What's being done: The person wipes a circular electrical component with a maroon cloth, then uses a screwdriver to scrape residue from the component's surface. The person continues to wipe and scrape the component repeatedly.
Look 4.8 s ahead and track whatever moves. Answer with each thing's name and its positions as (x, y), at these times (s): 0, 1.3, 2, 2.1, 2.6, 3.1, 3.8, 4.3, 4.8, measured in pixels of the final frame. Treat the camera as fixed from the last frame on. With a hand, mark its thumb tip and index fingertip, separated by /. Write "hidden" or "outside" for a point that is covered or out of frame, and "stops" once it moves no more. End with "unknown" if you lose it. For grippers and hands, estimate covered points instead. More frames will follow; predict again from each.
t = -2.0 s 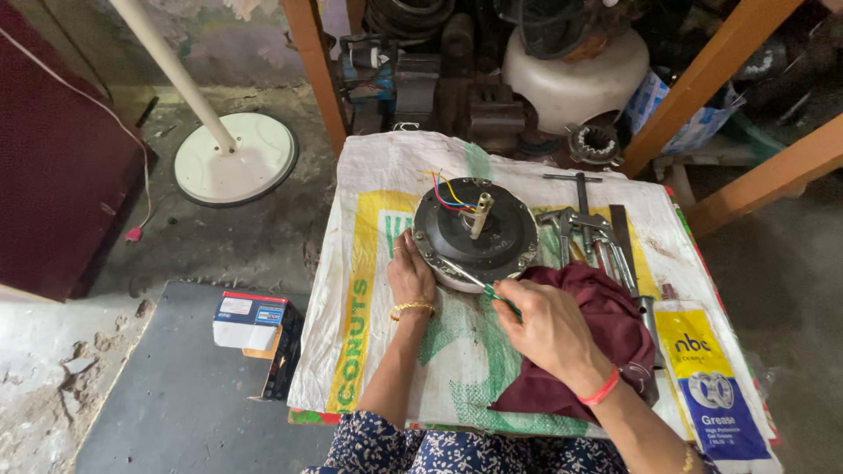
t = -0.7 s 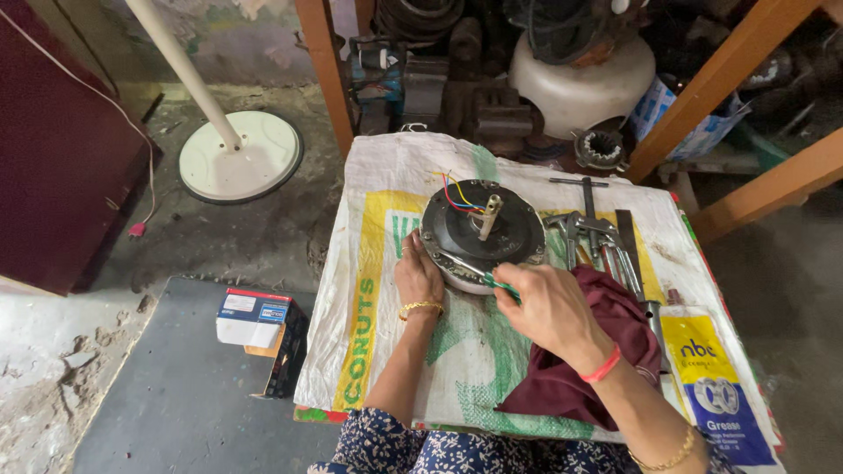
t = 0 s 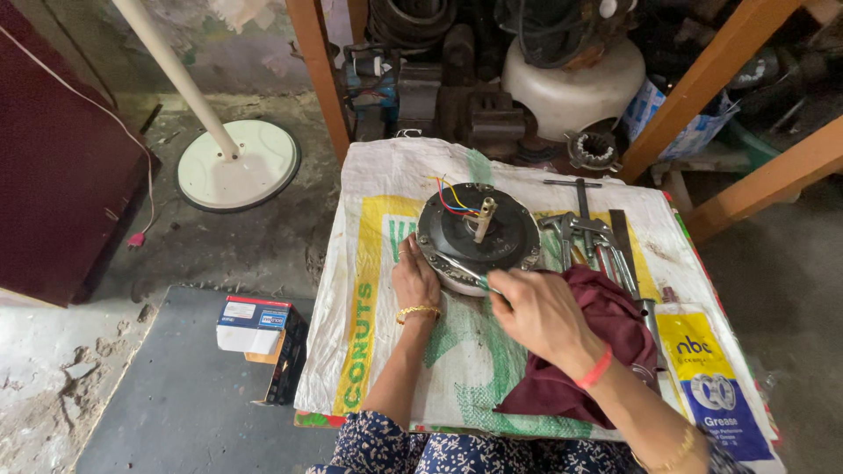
green-handled screwdriver: (485, 283) (469, 280) (485, 283) (475, 276) (473, 279) (467, 285) (446, 260) (606, 359) (588, 336)
left hand: (416, 242)/(415, 236) (414, 243)/(415, 238) (415, 242)/(414, 237) (416, 243)/(415, 238) (417, 243)/(416, 239) (414, 243)/(415, 240) (414, 243)/(414, 245) (432, 236)/(419, 241) (404, 240)/(400, 235)
right hand: (490, 295)/(495, 286) (473, 293)/(482, 289) (494, 296)/(497, 286) (482, 285)/(487, 276) (478, 290)/(485, 284) (470, 297)/(480, 296) (447, 264)/(449, 255) (612, 372)/(620, 360) (601, 352)/(600, 325)

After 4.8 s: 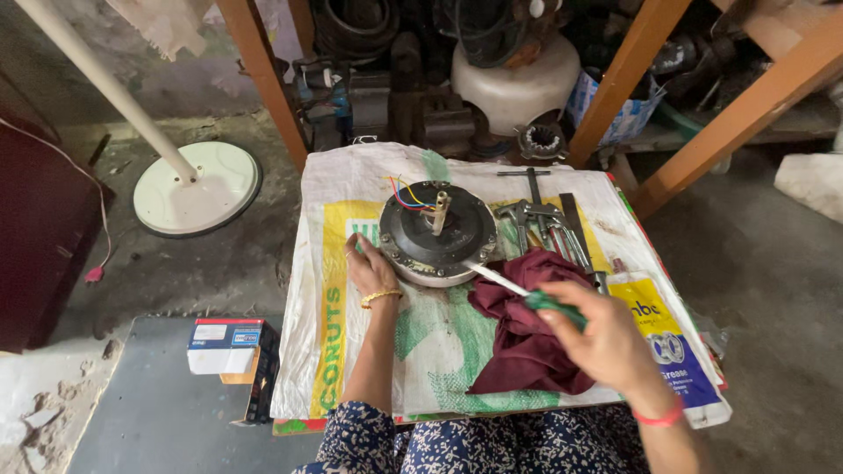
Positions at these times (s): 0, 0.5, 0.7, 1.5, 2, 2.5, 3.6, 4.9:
green-handled screwdriver: (532, 299) (468, 283) (448, 276) (450, 280) (445, 279) (433, 282) (427, 284) (417, 267)
right hand: (544, 311)/(542, 288) (474, 292)/(474, 279) (455, 285)/(454, 270) (457, 291)/(457, 276) (453, 291)/(453, 277) (439, 297)/(440, 284) (432, 299)/(436, 286) (419, 271)/(427, 267)

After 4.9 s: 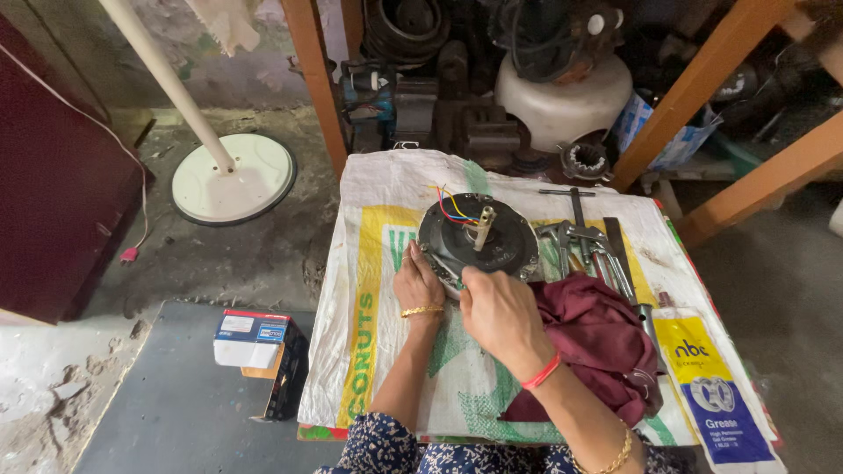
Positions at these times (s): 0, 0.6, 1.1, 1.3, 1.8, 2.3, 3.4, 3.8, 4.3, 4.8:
green-handled screwdriver: (462, 284) (462, 283) (458, 276) (475, 299) (468, 278) (463, 271) (460, 271) (490, 294) (524, 299) (511, 304)
left hand: (414, 247)/(414, 241) (414, 246)/(414, 241) (413, 247)/(412, 241) (416, 249)/(414, 240) (417, 250)/(415, 241) (416, 249)/(414, 240) (417, 249)/(415, 242) (442, 267)/(456, 287) (413, 234)/(408, 242) (421, 231)/(424, 234)
right hand: (464, 289)/(472, 286) (466, 292)/(476, 294) (460, 282)/(469, 278) (481, 312)/(489, 307) (470, 282)/(477, 278) (462, 274)/(470, 269) (463, 273)/(470, 271) (489, 300)/(493, 291) (525, 306)/(530, 297) (512, 314)/(517, 304)

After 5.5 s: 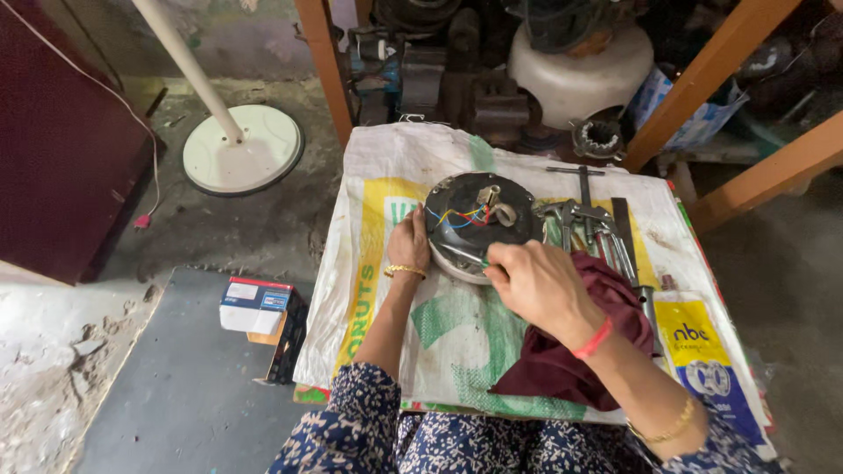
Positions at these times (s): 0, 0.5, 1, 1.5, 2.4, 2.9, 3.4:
green-handled screwdriver: (486, 263) (479, 263) (473, 260) (465, 258) (466, 271) (481, 294) (483, 289)
right hand: (486, 268)/(501, 270) (483, 272)/(496, 274) (474, 271)/(485, 272) (469, 265)/(475, 267) (469, 282)/(477, 277) (481, 305)/(493, 303) (486, 299)/(496, 298)

